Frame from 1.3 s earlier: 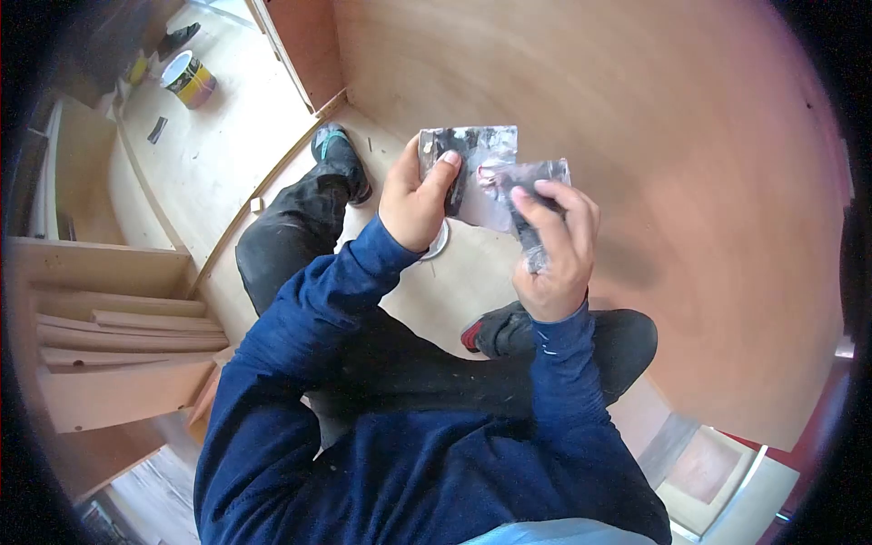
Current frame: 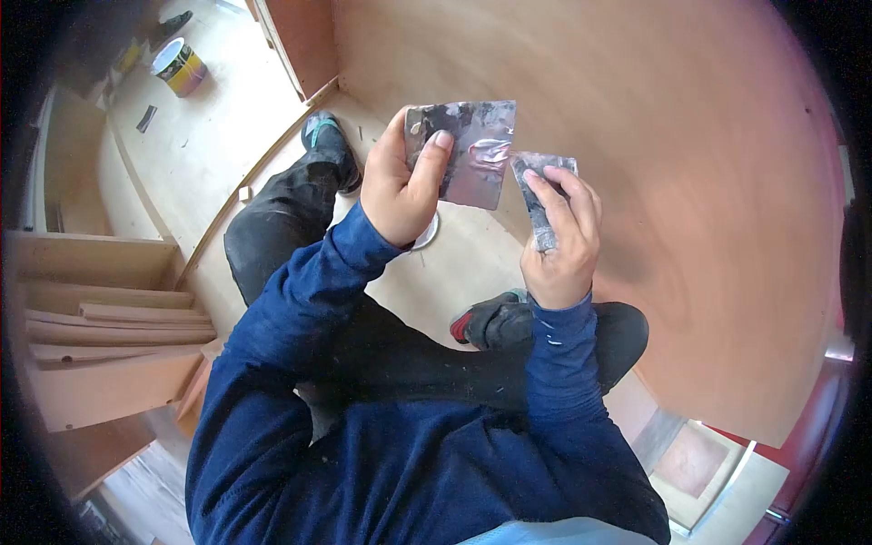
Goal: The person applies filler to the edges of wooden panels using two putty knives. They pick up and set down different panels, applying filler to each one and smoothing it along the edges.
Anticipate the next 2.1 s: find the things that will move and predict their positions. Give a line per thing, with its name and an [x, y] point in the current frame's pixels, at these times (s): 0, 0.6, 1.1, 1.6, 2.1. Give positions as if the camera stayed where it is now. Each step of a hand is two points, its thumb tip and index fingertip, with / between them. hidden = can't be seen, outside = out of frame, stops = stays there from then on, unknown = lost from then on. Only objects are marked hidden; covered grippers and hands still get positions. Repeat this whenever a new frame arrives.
narrow metal putty knife: [544, 195] [521, 198] [533, 197] [557, 198] [522, 197]
right hand: [556, 228]/[540, 178] [528, 227]/[500, 185] [544, 241]/[523, 191] [559, 231]/[544, 180] [538, 224]/[519, 181]

